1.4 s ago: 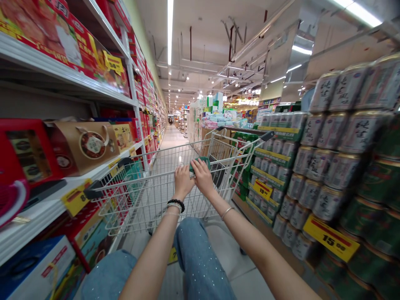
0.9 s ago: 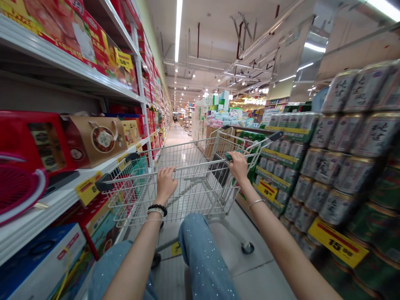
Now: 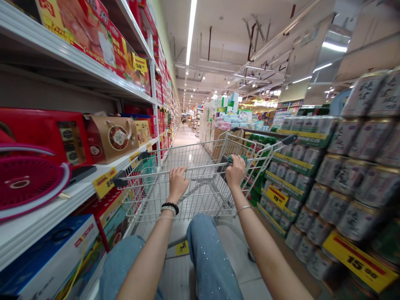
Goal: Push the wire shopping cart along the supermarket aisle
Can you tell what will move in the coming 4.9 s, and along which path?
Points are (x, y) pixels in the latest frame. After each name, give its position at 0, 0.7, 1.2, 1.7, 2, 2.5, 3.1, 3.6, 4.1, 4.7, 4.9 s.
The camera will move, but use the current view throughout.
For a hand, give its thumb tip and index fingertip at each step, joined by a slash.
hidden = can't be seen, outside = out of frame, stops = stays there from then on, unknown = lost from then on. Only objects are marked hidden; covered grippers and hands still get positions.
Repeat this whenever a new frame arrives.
wire shopping cart: (200, 179) (198, 177) (199, 177) (199, 178) (197, 176) (200, 180) (211, 179) (216, 179) stops
green scouring pad: (230, 160) (237, 162) (213, 166) (207, 167) (200, 165) (203, 164) (212, 165) (199, 170) (208, 170) (234, 166) (218, 168)
left hand: (185, 178)/(189, 168) (189, 178)/(192, 169) (189, 179)/(194, 169) (192, 179)/(196, 168) (181, 184)/(182, 169) (157, 190)/(158, 176) (169, 189)/(168, 175) (173, 187)/(173, 175) (176, 186)/(176, 174) stops
right hand: (231, 167)/(228, 156) (234, 172)/(230, 158) (217, 176)/(206, 166) (208, 177)/(199, 164) (205, 169)/(196, 164) (206, 166)/(200, 166) (215, 168)/(208, 164) (203, 180)/(191, 170) (207, 180)/(201, 166) (232, 176)/(227, 163) (215, 179)/(212, 164)

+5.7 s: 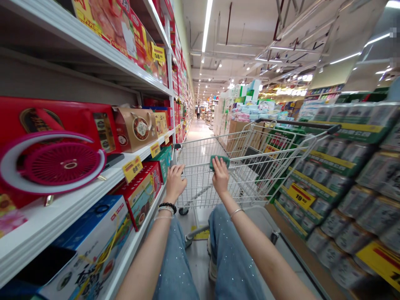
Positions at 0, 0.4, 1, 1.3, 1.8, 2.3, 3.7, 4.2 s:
wire shopping cart: (236, 170) (236, 171) (234, 169) (231, 169) (230, 168) (228, 167) stops
green scouring pad: (219, 162) (208, 165) (210, 164) (197, 168) (190, 169) (238, 161) (218, 161) (229, 156)
left hand: (183, 178)/(187, 165) (175, 178)/(182, 166) (179, 179)/(185, 166) (176, 180)/(184, 168) (176, 180)/(181, 170) (175, 181)/(180, 170) (178, 174)/(178, 171) (180, 173)/(179, 171)
right hand: (217, 173)/(211, 158) (212, 173)/(200, 165) (209, 174)/(201, 161) (202, 177)/(189, 169) (195, 179)/(182, 172) (239, 170)/(238, 156) (220, 170)/(210, 160) (233, 165)/(225, 153)

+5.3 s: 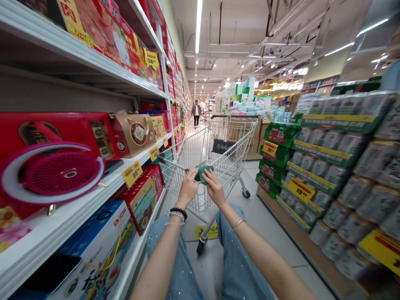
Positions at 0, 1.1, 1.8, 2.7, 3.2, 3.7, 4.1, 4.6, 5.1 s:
wire shopping cart: (208, 163) (202, 165) (198, 165) (195, 166) (191, 167) (191, 167) stops
green scouring pad: (205, 173) (208, 182) (214, 170) (215, 171) (215, 172) (220, 169) (216, 177) (215, 172) (175, 176)
left hand: (195, 182)/(201, 171) (198, 189)/(204, 172) (199, 176)/(201, 169) (196, 179)/(205, 169) (197, 181)/(204, 169) (198, 182)/(204, 170) (199, 184)/(205, 170) (168, 183)/(164, 169) (158, 189)/(159, 174)
right hand: (209, 183)/(201, 174) (215, 191)/(207, 180) (216, 177)/(210, 165) (217, 179)/(206, 170) (214, 180)/(206, 172) (221, 180)/(212, 172) (220, 185)/(210, 177) (218, 180)/(208, 169) (177, 183)/(166, 175)

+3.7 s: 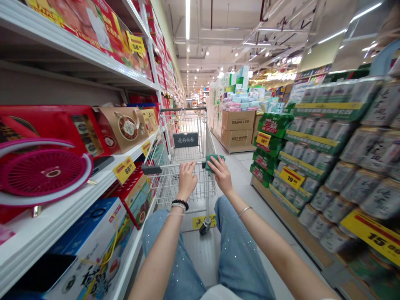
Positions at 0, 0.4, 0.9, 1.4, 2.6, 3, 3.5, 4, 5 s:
wire shopping cart: (184, 162) (183, 163) (184, 164) (182, 164) (193, 162) stops
green scouring pad: (214, 162) (210, 171) (208, 165) (168, 171) (192, 164) (182, 165) (165, 168) (171, 168) (172, 171)
left hand: (192, 176)/(198, 163) (193, 178)/(198, 164) (161, 179)/(157, 165) (152, 185)/(151, 170) (168, 183)/(168, 167) (163, 183)/(164, 165) (162, 186)/(162, 170) (160, 186)/(162, 170) (157, 184)/(162, 171)
right hand: (215, 172)/(206, 165) (214, 178)/(204, 171) (212, 173)/(201, 163) (170, 178)/(158, 170) (192, 172)/(184, 163) (187, 170)/(175, 162) (173, 170)/(159, 167) (177, 176)/(161, 170) (173, 182)/(161, 180)

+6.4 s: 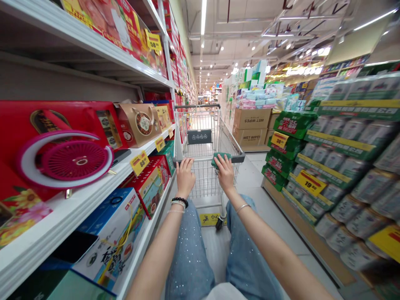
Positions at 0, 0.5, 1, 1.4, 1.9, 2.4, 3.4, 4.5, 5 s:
green scouring pad: (221, 160) (202, 173) (194, 172) (199, 171) (206, 169) (212, 170) (225, 166) (212, 170) (225, 182)
left hand: (190, 174)/(194, 160) (182, 176)/(189, 161) (177, 175)/(180, 161) (182, 177)/(182, 160) (182, 177)/(182, 161) (191, 184)/(193, 169) (200, 179)/(203, 168) (199, 183)/(201, 169) (209, 197)/(212, 183)
right hand: (220, 169)/(212, 159) (203, 179)/(193, 174) (194, 179)/(185, 172) (199, 178)/(190, 172) (208, 177)/(198, 170) (215, 178)/(204, 170) (227, 175)/(218, 164) (217, 180)/(208, 168) (234, 188)/(223, 179)

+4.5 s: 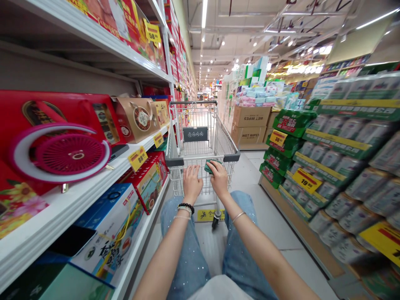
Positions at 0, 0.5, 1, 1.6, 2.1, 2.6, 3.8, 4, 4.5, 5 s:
green scouring pad: (211, 167) (224, 178) (229, 171) (227, 173) (224, 177) (221, 177) (211, 177) (208, 174) (209, 171) (212, 174)
left hand: (198, 179)/(200, 166) (207, 193)/(211, 180) (211, 187)/(213, 175) (211, 188)/(212, 176) (211, 188)/(211, 176) (189, 191)/(192, 177) (191, 191)/(194, 177) (193, 191)/(195, 177) (193, 193)/(196, 178) (198, 188)/(201, 177)
right hand: (216, 176)/(207, 164) (232, 184)/(222, 176) (235, 180)/(224, 171) (231, 182)/(222, 173) (228, 182)/(218, 174) (223, 184)/(213, 175) (214, 183)/(204, 176) stops

